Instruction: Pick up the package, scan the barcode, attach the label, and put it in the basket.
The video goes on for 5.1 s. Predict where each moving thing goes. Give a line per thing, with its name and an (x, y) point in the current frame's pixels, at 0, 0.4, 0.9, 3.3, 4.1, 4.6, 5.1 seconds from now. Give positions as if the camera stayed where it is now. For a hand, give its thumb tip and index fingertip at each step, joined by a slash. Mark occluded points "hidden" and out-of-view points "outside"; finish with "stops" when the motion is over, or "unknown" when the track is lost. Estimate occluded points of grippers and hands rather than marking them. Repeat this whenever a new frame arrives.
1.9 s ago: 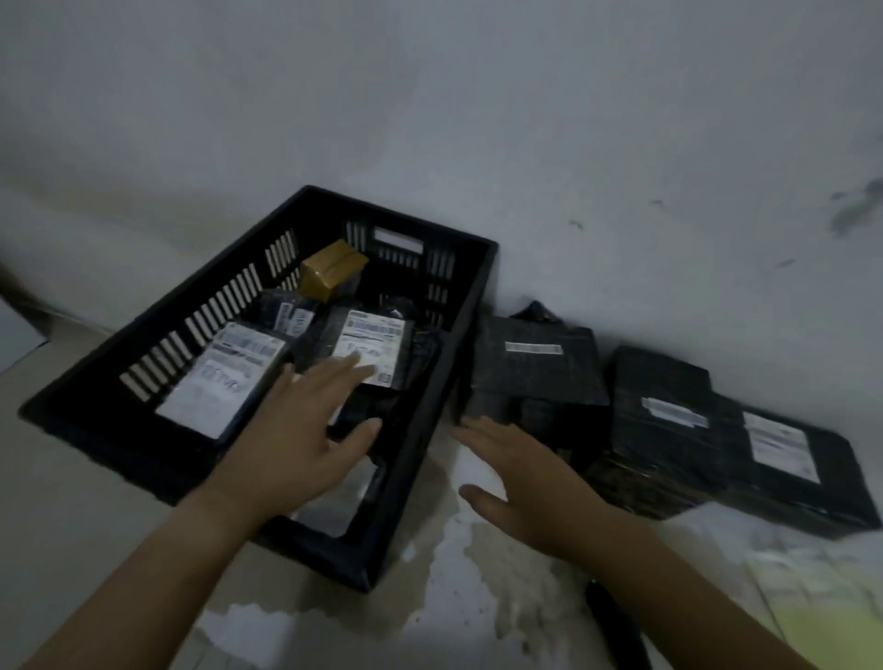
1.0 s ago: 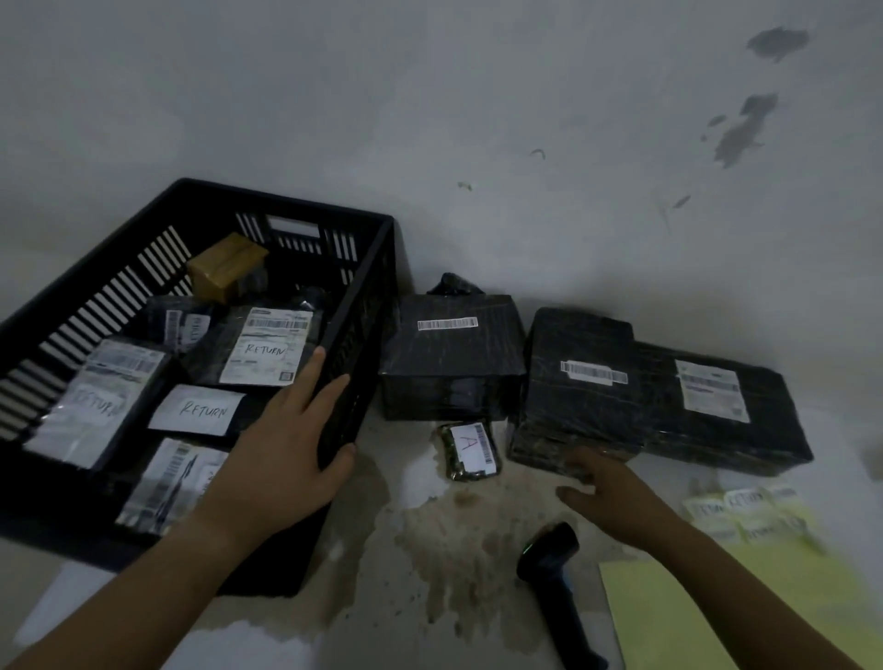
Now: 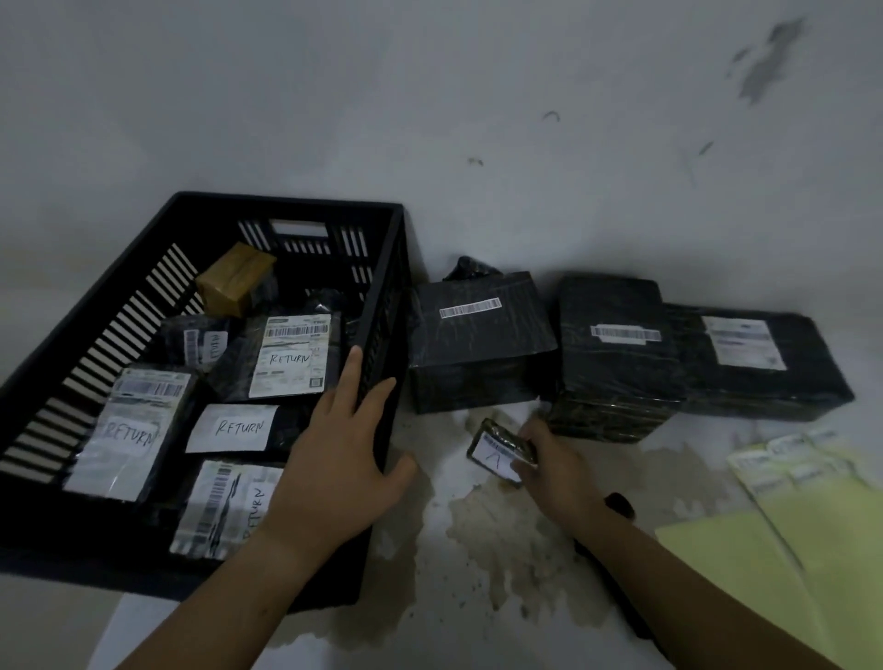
small olive taped package: (501, 450) (549, 526) (697, 608) hidden hidden hidden hidden
left hand: (416, 449)/(396, 369) (408, 453)/(402, 400) (615, 583)/(613, 564) unknown
right hand: (514, 464)/(521, 445) (576, 508)/(578, 489) (689, 559)/(683, 529) unknown

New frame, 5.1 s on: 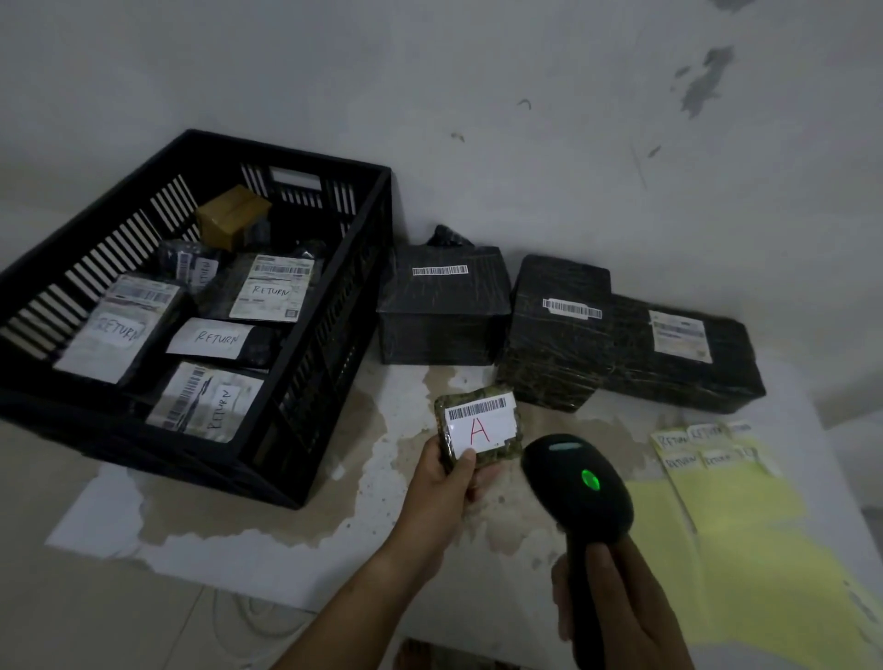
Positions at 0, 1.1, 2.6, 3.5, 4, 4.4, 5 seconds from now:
small olive taped package: hidden (511, 468) (707, 499) (717, 504) (708, 484) (668, 491) (590, 493)
black handheld barcode scanner: hidden (529, 506) (517, 483) stops
white handwritten RETURN label: hidden hidden (766, 464) (801, 494) (848, 532) (788, 531) (620, 511)
small yellow backing sheet of RETURN stickers: (723, 477) (723, 477) (723, 477) (742, 532) (743, 514) stops

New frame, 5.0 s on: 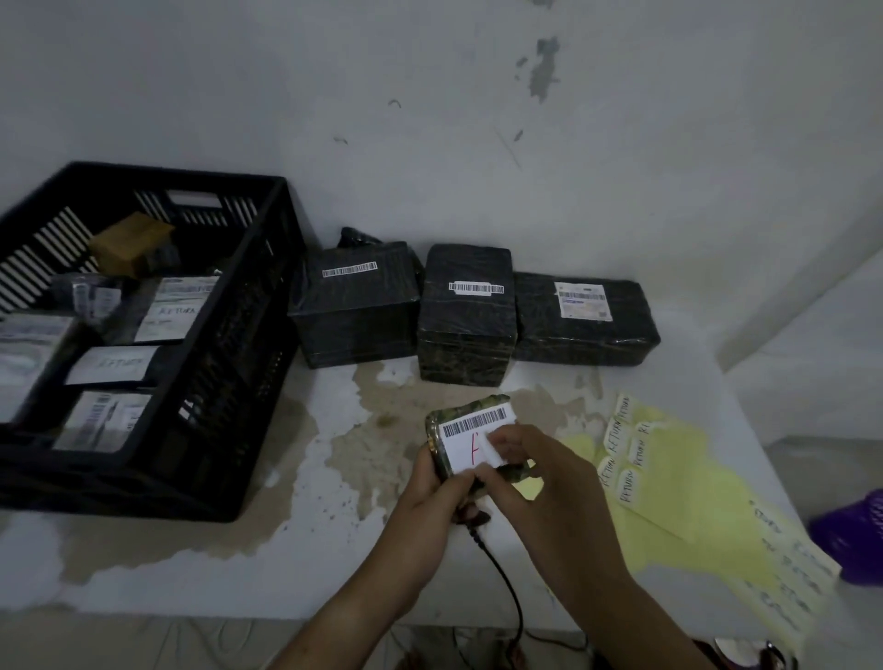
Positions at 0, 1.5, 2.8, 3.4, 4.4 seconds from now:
small olive taped package: (476, 441) (505, 456) (561, 403) (390, 343) (160, 274)
white handwritten RETURN label: (494, 449) (504, 461) (558, 410) (390, 347) (157, 273)
left hand: (468, 464)/(471, 430) (469, 440)/(493, 437) (536, 398)/(550, 401) (265, 348)/(275, 330) outside
right hand: (479, 469)/(485, 440) (533, 436)/(517, 431) (570, 390)/(562, 385) (415, 328)/(402, 321) (168, 276)/(184, 255)

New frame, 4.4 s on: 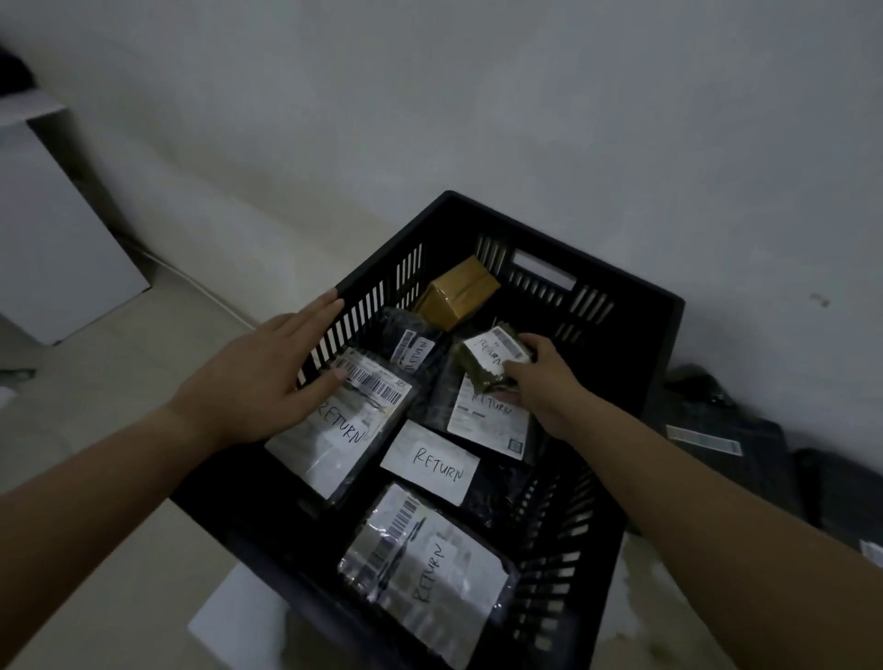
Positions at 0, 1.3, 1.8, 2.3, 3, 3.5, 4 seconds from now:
black soft parcel with white shipping label and yellow tag: (694, 384) (694, 384) (694, 384) (671, 407) (776, 470) outside outside
wide black wrapped box with barcode strip: (717, 463) (717, 463) (704, 479) (674, 582) stops
left hand: (343, 369)/(341, 294) (650, 492)/(651, 418) (646, 484)/(650, 410) (657, 486)/(653, 407) (649, 486)/(645, 408) (728, 573)/(752, 494) outside
right hand: (504, 367)/(518, 339) (687, 582)/(707, 506) (775, 492)/(794, 448) (682, 417)/(692, 411) (871, 521)/(845, 508) outside outside

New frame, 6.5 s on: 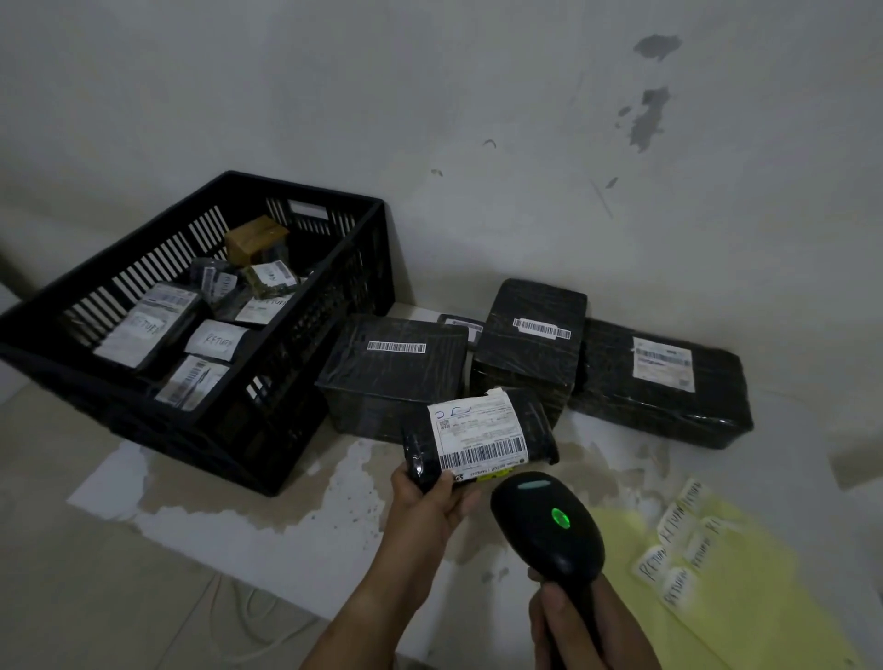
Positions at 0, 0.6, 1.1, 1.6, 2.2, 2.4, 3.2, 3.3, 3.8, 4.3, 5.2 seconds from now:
black handheld barcode scanner: (555, 548) (564, 543) (567, 542) (570, 540) (491, 500) (485, 507) (493, 530) stops
black soft parcel with white shipping label and yellow tag: (479, 435) (475, 426) (475, 423) (474, 420) (454, 440) (459, 445) (542, 513) (573, 542) (614, 523) (575, 496) (594, 475)
white handwritten RETURN label: hidden hidden hidden hidden hidden hidden hidden hidden (763, 520) (735, 522) (697, 515)
left hand: (447, 472)/(430, 447) (446, 456)/(427, 436) (447, 453)/(430, 435) (444, 452)/(429, 429) (425, 466)/(416, 440) (430, 471)/(421, 443) (506, 493)/(493, 472) (541, 504)/(530, 487) (574, 537)/(575, 524) (523, 482)/(530, 483) (529, 446)/(529, 412)
right hand: (542, 620)/(523, 527) (569, 612)/(552, 516) unknown

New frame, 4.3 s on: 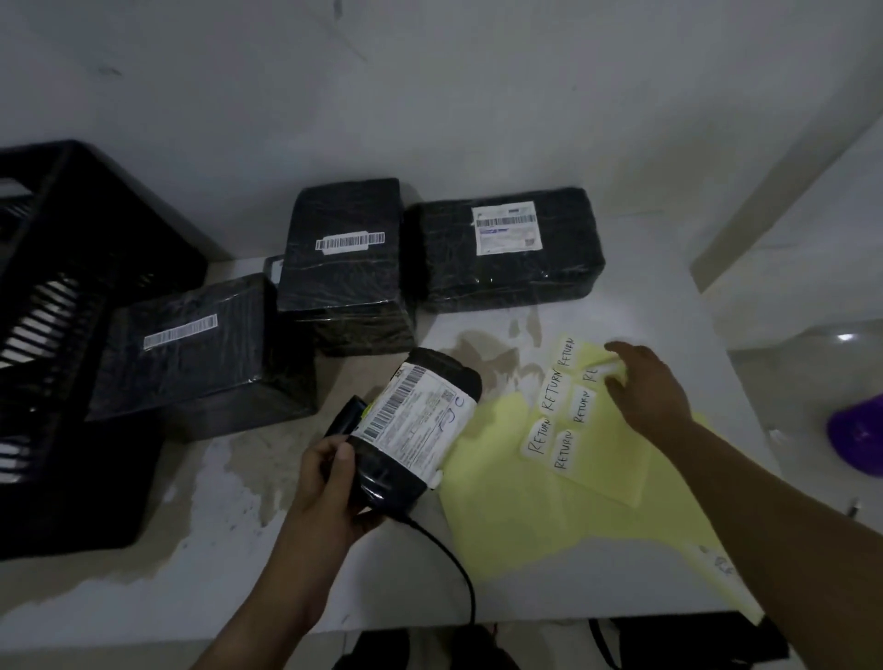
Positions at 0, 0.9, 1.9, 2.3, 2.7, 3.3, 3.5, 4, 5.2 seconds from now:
black soft parcel with white shipping label and yellow tag: (411, 430) (386, 421) (381, 433) (386, 430) (388, 415) (327, 398) (266, 394) (104, 355) (28, 247)
white handwritten RETURN label: (602, 370) (429, 472) (361, 473) (363, 469) (365, 453) (295, 428) (216, 428) (43, 365) outside
left hand: (343, 443)/(359, 438) (302, 418)/(284, 379) (367, 456)/(298, 412) (385, 445)/(306, 391) (390, 448)/(302, 368) (236, 397)/(212, 335) (145, 395)/(139, 336) outside outside
right hand: (613, 381)/(610, 350) (439, 441)/(453, 454) (392, 435)/(445, 374) (403, 427)/(440, 345) (414, 404)/(453, 315) (396, 363)/(411, 288) (343, 364)/(341, 305) (143, 334)/(144, 268) (37, 226)/(41, 213)

